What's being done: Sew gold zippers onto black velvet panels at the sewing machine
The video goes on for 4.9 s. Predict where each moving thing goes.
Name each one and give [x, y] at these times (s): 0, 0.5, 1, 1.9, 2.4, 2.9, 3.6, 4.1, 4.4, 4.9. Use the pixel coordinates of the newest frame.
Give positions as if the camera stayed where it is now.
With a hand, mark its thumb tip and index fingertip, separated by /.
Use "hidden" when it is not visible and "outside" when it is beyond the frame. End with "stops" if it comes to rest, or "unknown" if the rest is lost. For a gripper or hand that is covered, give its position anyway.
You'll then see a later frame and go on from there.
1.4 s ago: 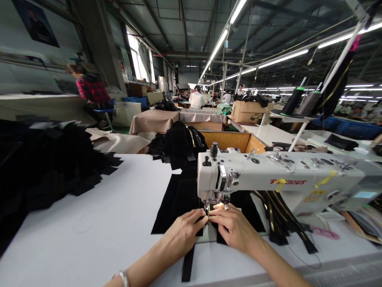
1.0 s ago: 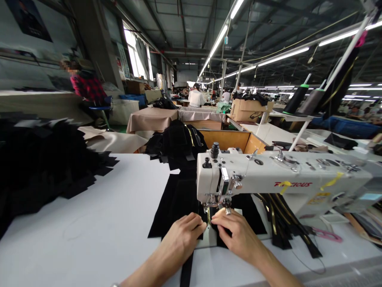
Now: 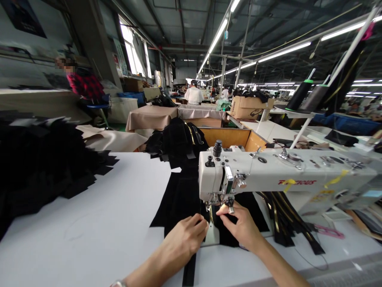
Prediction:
black velvet panel with gold zipper: [208, 209] [208, 209] [208, 208] [198, 201] [193, 198] [192, 198] [192, 198] [191, 197] [191, 195] [188, 193]
left hand: [204, 232]/[210, 234] [205, 233]/[210, 233] [204, 232]/[210, 233] [198, 222]/[208, 222] [200, 224]/[210, 222] [204, 224]/[214, 219] [206, 225]/[211, 220] [202, 225]/[211, 222] [199, 221]/[206, 214] [186, 225]/[196, 213]
right hand: [222, 214]/[217, 217] [221, 218]/[217, 222] [222, 217]/[218, 223] [222, 220]/[213, 216] [220, 220]/[212, 214] [220, 219]/[212, 212] [220, 217]/[213, 213] [227, 211]/[221, 212] [226, 209]/[220, 210] [219, 211]/[220, 215]

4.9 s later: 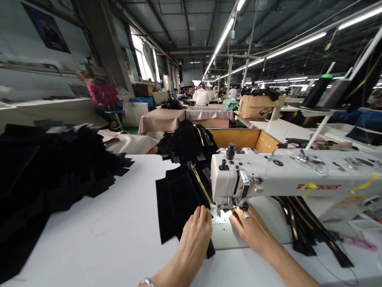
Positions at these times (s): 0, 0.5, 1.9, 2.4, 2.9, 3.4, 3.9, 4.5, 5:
black velvet panel with gold zipper: [200, 194] [201, 193] [173, 262] [172, 275] [176, 275] [175, 279] outside outside [163, 281]
left hand: [199, 225]/[209, 214] [200, 210]/[206, 207] unknown
right hand: [233, 213]/[233, 217] [234, 215]/[231, 214] [228, 239]/[220, 239] outside outside [228, 260]/[223, 242] [221, 277]/[222, 276] [213, 256]/[220, 259] [224, 250]/[219, 240]

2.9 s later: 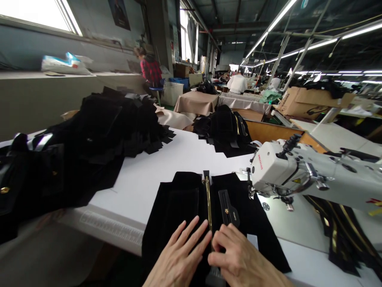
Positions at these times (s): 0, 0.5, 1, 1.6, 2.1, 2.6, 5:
black velvet panel with gold zipper: [209, 226] [210, 228] [201, 229] [201, 230] [202, 225] [207, 222] hidden
left hand: [193, 252]/[213, 236] [196, 249]/[213, 230] [189, 248]/[202, 233] [183, 281]/[201, 254] [209, 241]/[206, 253] [216, 239]/[211, 250] unknown
right hand: [223, 260]/[215, 266] [257, 233]/[254, 218] [248, 242]/[248, 243] [244, 224]/[248, 229] [253, 225]/[247, 215] [246, 245]/[236, 235] unknown

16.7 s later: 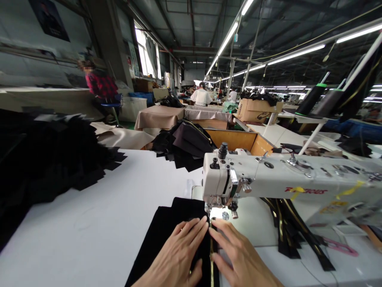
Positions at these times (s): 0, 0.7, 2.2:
left hand: [192, 257]/[209, 225] [194, 256]/[211, 222] [197, 248]/[217, 222]
right hand: [220, 255]/[207, 232] [220, 251]/[210, 227] [221, 239]/[212, 220]

